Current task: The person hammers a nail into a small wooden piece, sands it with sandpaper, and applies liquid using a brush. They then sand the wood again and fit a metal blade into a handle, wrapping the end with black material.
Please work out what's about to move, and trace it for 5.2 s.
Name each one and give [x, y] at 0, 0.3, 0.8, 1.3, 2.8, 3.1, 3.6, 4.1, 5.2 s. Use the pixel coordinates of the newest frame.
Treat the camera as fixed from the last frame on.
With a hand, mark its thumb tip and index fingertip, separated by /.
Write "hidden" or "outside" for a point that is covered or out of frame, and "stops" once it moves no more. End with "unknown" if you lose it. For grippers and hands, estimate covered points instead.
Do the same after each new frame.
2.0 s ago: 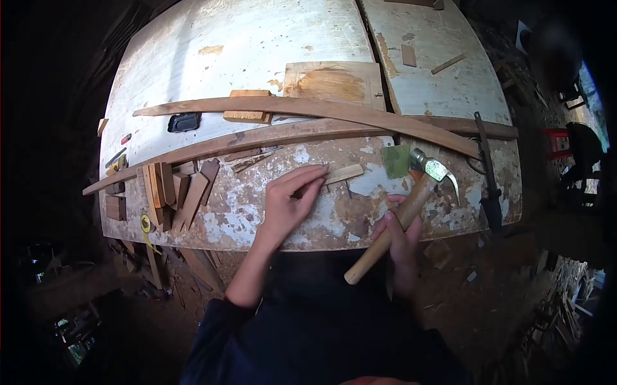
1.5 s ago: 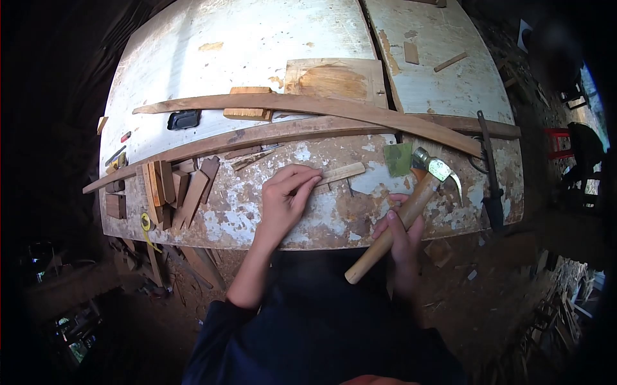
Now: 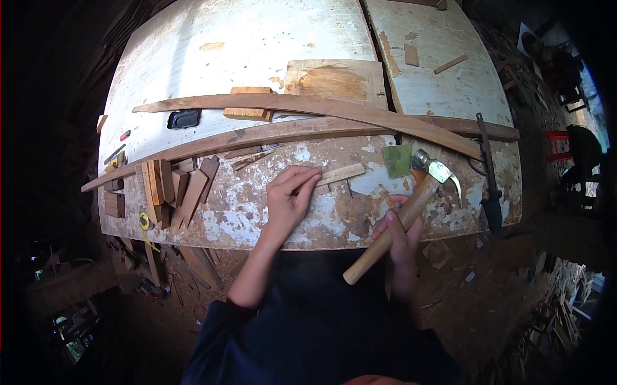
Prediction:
claw hammer with wooden handle: [407, 213] [407, 213] [407, 213] [380, 208] [364, 216] [354, 212] [366, 209] [374, 207] [364, 185]
small light wooden stick: [335, 175] [335, 175] [336, 175] [334, 175] [328, 179] [330, 180] [335, 181] [339, 180] [345, 184]
left hand: [315, 177]/[319, 168] [315, 177]/[318, 168] [320, 180]/[322, 169] [319, 181]/[315, 159] [319, 183]/[312, 157] [319, 183]/[314, 157] [331, 192]/[306, 146] [330, 192]/[319, 161] [331, 181]/[330, 166]
right hand: [389, 212]/[391, 197] [389, 212]/[392, 196] [388, 212]/[391, 197] [365, 229]/[364, 197] [357, 245]/[349, 207] [348, 223]/[342, 197] [363, 223]/[355, 190] [372, 222]/[357, 192] [356, 183]/[356, 161]

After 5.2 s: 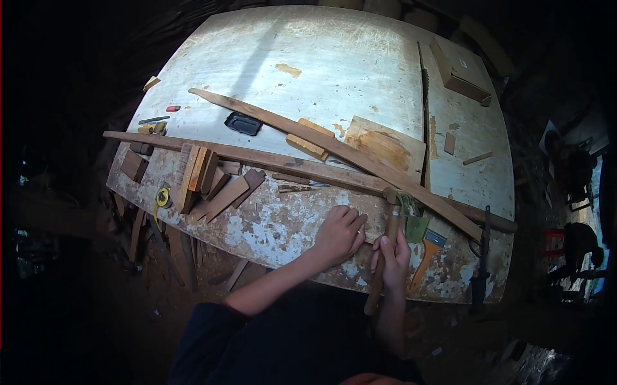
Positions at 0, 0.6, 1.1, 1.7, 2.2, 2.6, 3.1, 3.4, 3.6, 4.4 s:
small light wooden stick: [367, 236] [365, 238] [367, 234] [367, 236] [355, 236] stops
left hand: [363, 229]/[366, 218] [362, 244]/[365, 226] [359, 240]/[360, 227] [357, 242]/[357, 229] [323, 240]/[320, 224] [258, 239]/[256, 231] [252, 238]/[250, 231] [251, 239]/[250, 232] [251, 239]/[250, 232] [269, 243]/[267, 235]

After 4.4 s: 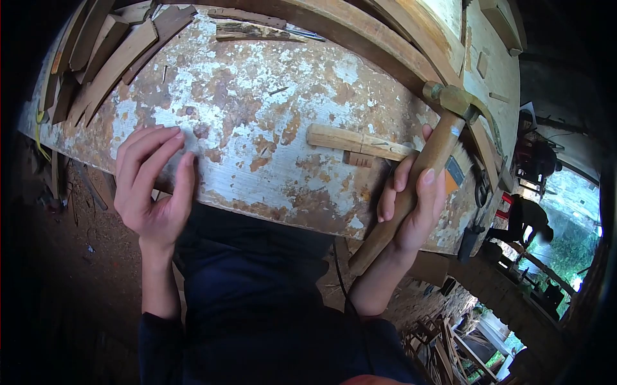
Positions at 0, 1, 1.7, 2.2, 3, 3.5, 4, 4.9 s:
claw hammer with wooden handle: [427, 167] [425, 170] [420, 175] [420, 174] [437, 237] [442, 249] [429, 219] [428, 210]
small light wooden stick: [362, 143] [383, 151] [384, 151] [383, 151] [374, 150] [370, 148] [376, 151] [376, 151]
left hand: [187, 151]/[180, 133] [375, 162]/[381, 155] [375, 162]/[392, 148] [375, 160]/[391, 146] [372, 164]/[402, 107] [373, 165]/[399, 103] [149, 214]/[154, 200] [171, 231]/[187, 233]
right hand: [436, 166]/[426, 129] [428, 164]/[421, 129] [419, 170]/[420, 133] [419, 169]/[420, 134] [444, 270]/[424, 199] [459, 276]/[426, 209] [431, 227]/[428, 186] [429, 221]/[423, 182]

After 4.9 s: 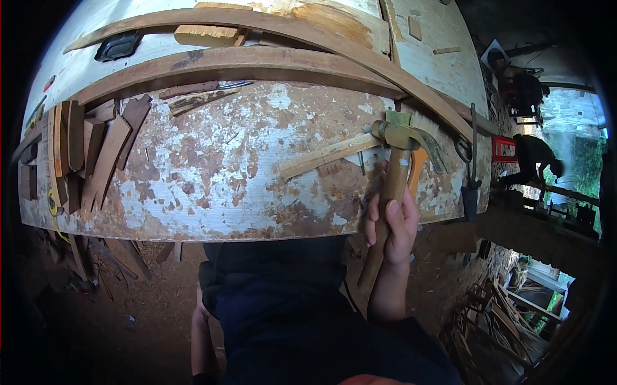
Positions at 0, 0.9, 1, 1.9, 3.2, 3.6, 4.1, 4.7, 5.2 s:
claw hammer with wooden handle: [394, 187] [394, 183] [393, 182] [440, 231] [391, 153] stops
small light wooden stick: [330, 154] [330, 154] [330, 154] [331, 153] [345, 147] [350, 157] [351, 161] [343, 168] [336, 169]
left hand: [199, 278]/[214, 277] [160, 255]/[165, 251] [148, 251]/[153, 245] [314, 175]/[314, 152] [333, 169]/[343, 142] [333, 174]/[343, 156] [332, 180]/[343, 164] [321, 191]/[333, 181] [309, 191]/[316, 180]
right hand: [394, 196]/[385, 163] [393, 196]/[383, 163] [392, 198]/[383, 163] [425, 278]/[417, 187] [395, 143]/[382, 118] [391, 143]/[379, 119] [392, 141]/[381, 117] [388, 141]/[382, 117] [383, 144]/[380, 119]

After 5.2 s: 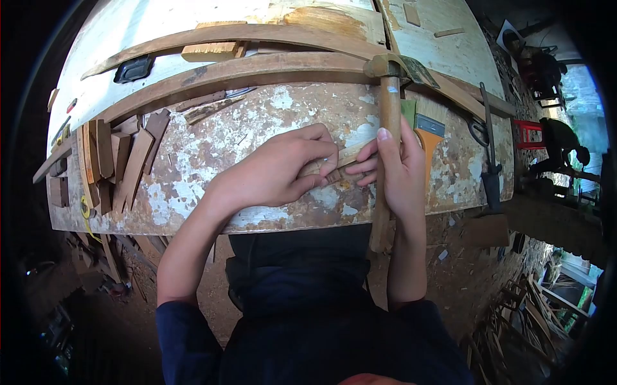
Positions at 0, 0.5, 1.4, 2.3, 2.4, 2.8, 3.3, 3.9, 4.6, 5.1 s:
claw hammer with wooden handle: [389, 135] [399, 165] [416, 204] [398, 215] [434, 210] [411, 190] [371, 172] [412, 183] [424, 190] [413, 184]
small light wooden stick: [342, 160] [334, 162] [326, 163] [325, 163] [328, 161] [326, 162] [320, 167] [324, 154] [361, 162] [364, 149]
left hand: [313, 181]/[317, 170] [314, 181]/[312, 156] [311, 181]/[300, 164] [309, 177]/[298, 162] [312, 179]/[300, 164] [312, 180]/[300, 163] [311, 180]/[299, 166] [308, 180]/[298, 162] [346, 196]/[358, 165] [348, 189]/[357, 159]
right hand: [379, 130]/[379, 107] [400, 168]/[384, 135] [421, 246]/[396, 182] [404, 232]/[382, 191] [434, 245]/[418, 185] [390, 184]/[397, 148] [359, 181]/[367, 148] [398, 196]/[405, 163] [405, 204]/[411, 162] [397, 199]/[399, 164]

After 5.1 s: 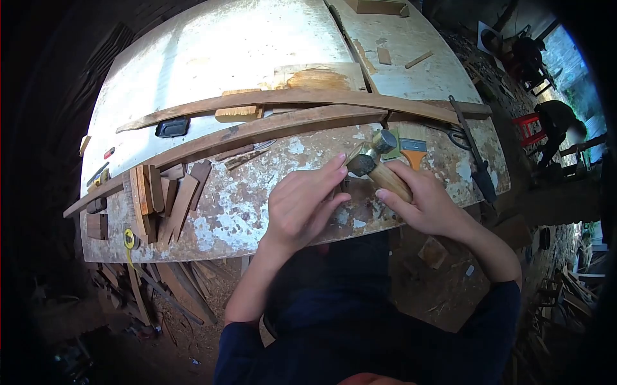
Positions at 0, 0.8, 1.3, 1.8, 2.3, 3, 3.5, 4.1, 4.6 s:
claw hammer with wooden handle: [390, 184] [372, 183] [374, 182] [379, 180] [390, 196] [394, 205] [433, 204] [422, 214] [437, 212]
small light wooden stick: [347, 164] hidden hidden hidden hidden hidden [309, 183] [301, 200] [301, 197]
left hand: [344, 193]/[341, 168] [310, 130]/[314, 139] [316, 108]/[315, 121] [330, 96]/[323, 108] [356, 102]/[345, 110] [345, 147]/[335, 153] [298, 192]/[279, 154] [292, 206]/[273, 186] [292, 213]/[278, 198]
right hand: [380, 195]/[379, 173] [359, 189]/[364, 169] [357, 180]/[366, 160] [362, 175]/[371, 163] [371, 179]/[371, 173] [387, 191]/[380, 178] [421, 213]/[429, 182] [417, 229]/[419, 195] [434, 212]/[450, 173]

